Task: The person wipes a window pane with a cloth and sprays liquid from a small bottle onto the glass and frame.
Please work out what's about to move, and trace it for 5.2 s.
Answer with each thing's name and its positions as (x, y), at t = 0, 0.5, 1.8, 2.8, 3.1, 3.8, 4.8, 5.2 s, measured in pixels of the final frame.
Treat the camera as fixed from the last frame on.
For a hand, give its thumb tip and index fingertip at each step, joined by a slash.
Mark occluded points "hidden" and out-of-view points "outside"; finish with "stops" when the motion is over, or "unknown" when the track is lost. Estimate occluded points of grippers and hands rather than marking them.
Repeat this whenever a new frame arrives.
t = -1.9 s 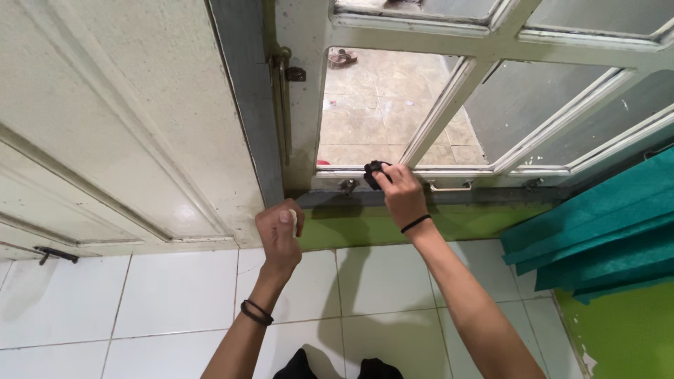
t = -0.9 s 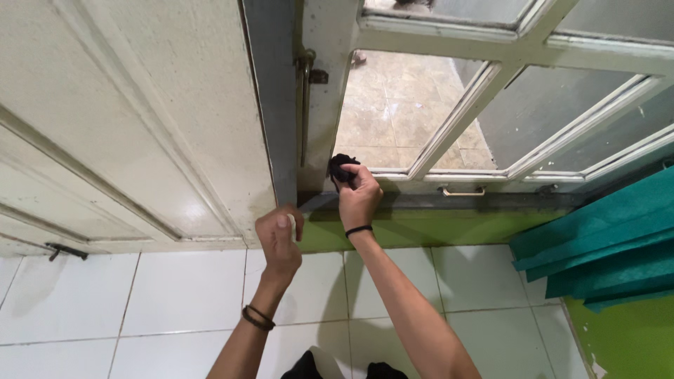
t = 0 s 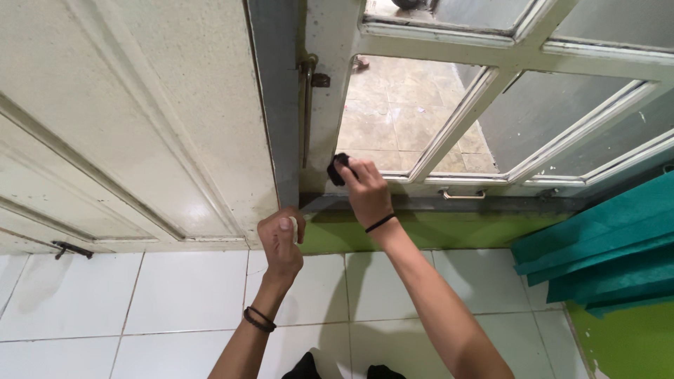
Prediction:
black cloth: (338, 168) (342, 170) (405, 86) (426, 87) (378, 137) (428, 113) (410, 133) (415, 138)
small white spray bottle: (294, 227) (293, 230) (297, 231) (301, 227) (308, 217) stops
left hand: (282, 218)/(298, 236) (282, 218)/(298, 235) (286, 219)/(300, 238) (292, 215)/(303, 236) (299, 205)/(304, 227) (301, 209)/(309, 228) stops
right hand: (351, 177)/(341, 165) (353, 177)/(339, 165) (413, 99)/(412, 86) (436, 101)/(427, 86) (385, 140)/(379, 134) (439, 132)/(434, 113) (423, 135)/(421, 129) (420, 136)/(422, 136)

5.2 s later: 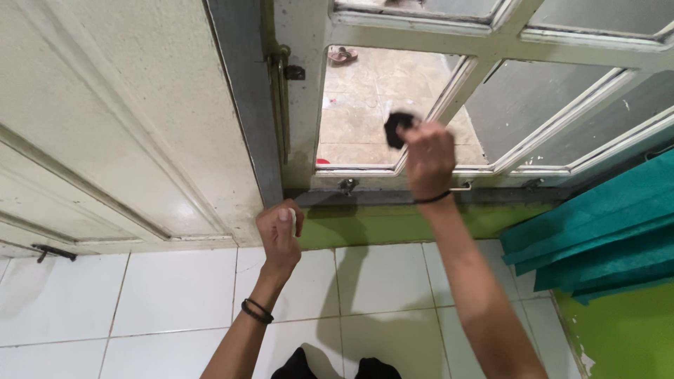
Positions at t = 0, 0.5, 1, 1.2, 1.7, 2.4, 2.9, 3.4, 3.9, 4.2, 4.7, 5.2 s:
black cloth: (398, 130) (376, 170) (326, 169) (322, 170) (449, 98) (338, 69) (323, 172) (367, 129) (433, 87) (389, 145) (364, 165) (322, 166)
small white spray bottle: (292, 219) (288, 222) (286, 222) (288, 224) (285, 227) stops
left hand: (281, 208)/(293, 229) (277, 211)/(289, 231) (275, 211)/(290, 231) (277, 213)/(290, 232) (274, 215)/(290, 233) (266, 220)/(285, 238) stops
right hand: (404, 127)/(405, 127) (386, 183)/(381, 169) (341, 178)/(331, 165) (335, 180)/(329, 165) (437, 101)/(464, 95) (344, 90)/(337, 61) (335, 182)/(326, 170) (381, 137)/(376, 135) (428, 99)/(427, 93) (392, 147)/(394, 144) (374, 174)/(370, 161) (330, 176)/(328, 163)

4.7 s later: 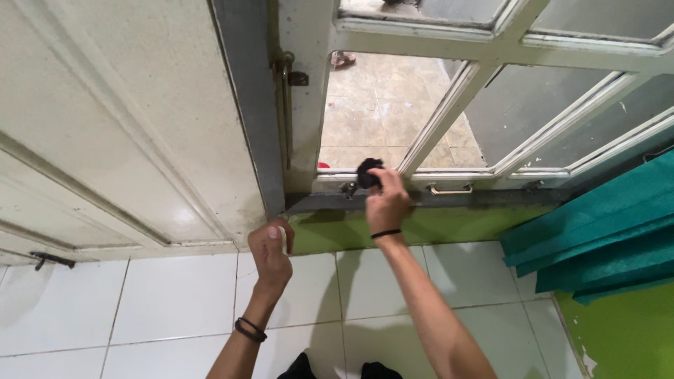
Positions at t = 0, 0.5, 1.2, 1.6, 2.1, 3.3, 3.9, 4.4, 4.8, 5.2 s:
black cloth: (369, 173) (327, 173) (373, 104) (326, 154) (369, 173) (377, 175) (326, 175) (421, 116) (341, 151) (352, 181)
right hand: (379, 182)/(375, 168) (335, 183)/(334, 170) (372, 114)/(385, 95) (343, 152)/(333, 135) (380, 183)/(367, 173) (391, 179)/(383, 171) (341, 186)/(332, 170) (410, 131)/(422, 118) (352, 158)/(348, 147) (364, 189)/(354, 181)

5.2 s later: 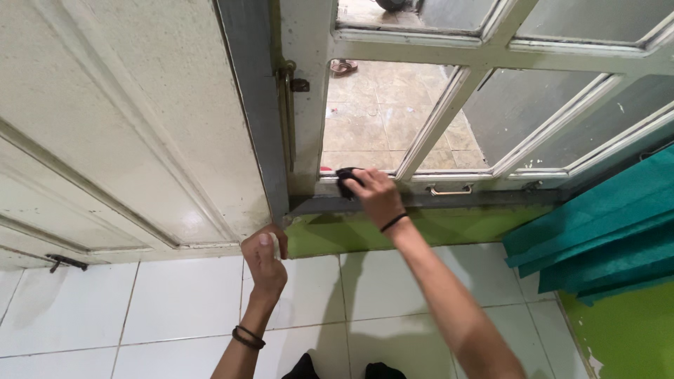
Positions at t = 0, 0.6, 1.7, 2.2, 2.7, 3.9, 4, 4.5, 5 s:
black cloth: (348, 181) (418, 98) (331, 171) (356, 105) (327, 127) (344, 133) (337, 152) (372, 132) (358, 162)
small white spray bottle: (275, 244) (278, 240) (278, 240) (276, 242) (277, 243) (285, 242) stops
left hand: (260, 231)/(284, 249) (266, 231)/(285, 250) (265, 229)/(286, 247) (262, 230)/(285, 248) (263, 232)/(284, 252) (271, 231)/(284, 255) (272, 233)/(292, 252) (273, 231)/(291, 252) (279, 232)/(291, 254)
right hand: (359, 188)/(350, 181) (420, 107)/(416, 100) (331, 176)/(333, 167) (358, 122)/(360, 102) (337, 133)/(329, 125) (350, 135)/(351, 134) (343, 151)/(342, 152) (385, 139)/(375, 132) (367, 163)/(360, 161)

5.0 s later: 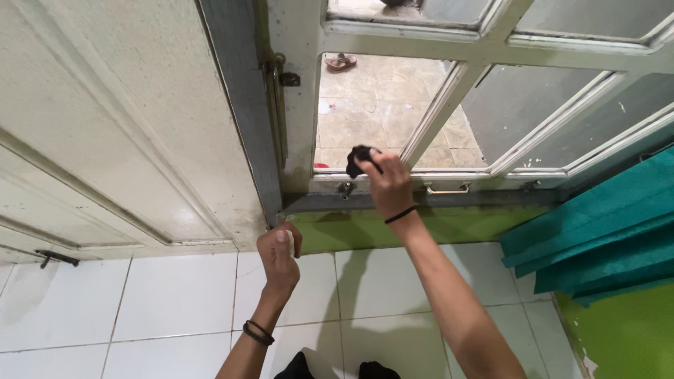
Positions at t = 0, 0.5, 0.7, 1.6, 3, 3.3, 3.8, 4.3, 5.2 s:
black cloth: (359, 161) (358, 181) (357, 181) (376, 174) (384, 192) (401, 212) (388, 226) (391, 218) (369, 238)
small white spray bottle: (290, 240) (289, 242) (291, 242) (297, 242) (324, 236) (343, 227) (341, 218) (344, 206) (319, 225)
left hand: (279, 231)/(291, 252) (277, 230)/(290, 253) (278, 234)/(295, 252) (286, 233)/(300, 251) (314, 225)/(323, 249) (336, 215)/(339, 242) (333, 207)/(340, 235) (334, 194)/(343, 223) (310, 215)/(317, 243)
right hand: (368, 162)/(361, 160) (371, 189)/(357, 179) (369, 187)/(358, 180) (387, 181)/(376, 174) (383, 199)/(389, 186) (400, 218)/(407, 201) (394, 229)/(390, 214) (396, 221)/(393, 205) (375, 244)/(370, 225)

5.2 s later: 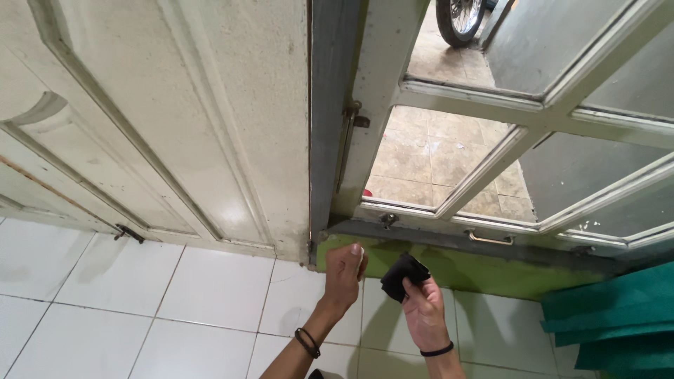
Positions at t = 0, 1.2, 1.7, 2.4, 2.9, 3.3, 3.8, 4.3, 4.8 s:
black cloth: (403, 276) (402, 282) (397, 286) (461, 210) (457, 162) (451, 173) (453, 160) (393, 151) (486, 160)
small white spray bottle: (361, 255) (377, 274) (378, 276) (374, 267) (366, 262) (363, 261) (353, 259) (346, 259) (344, 264)
left hand: (355, 244)/(356, 271) (399, 274)/(380, 286) (401, 278)/(386, 287) (398, 266)/(374, 280) (389, 260)/(369, 275) (385, 259)/(365, 273) (375, 255)/(354, 273) (367, 255)/(348, 272) (365, 260)/(346, 277)
right hand: (408, 283)/(406, 264) (416, 291)/(409, 271) (405, 291)/(397, 279) (461, 225)/(472, 208) (462, 177)/(459, 162) (458, 177)/(454, 171) (446, 168)/(447, 160) (401, 159)/(397, 147) (489, 171)/(480, 162)

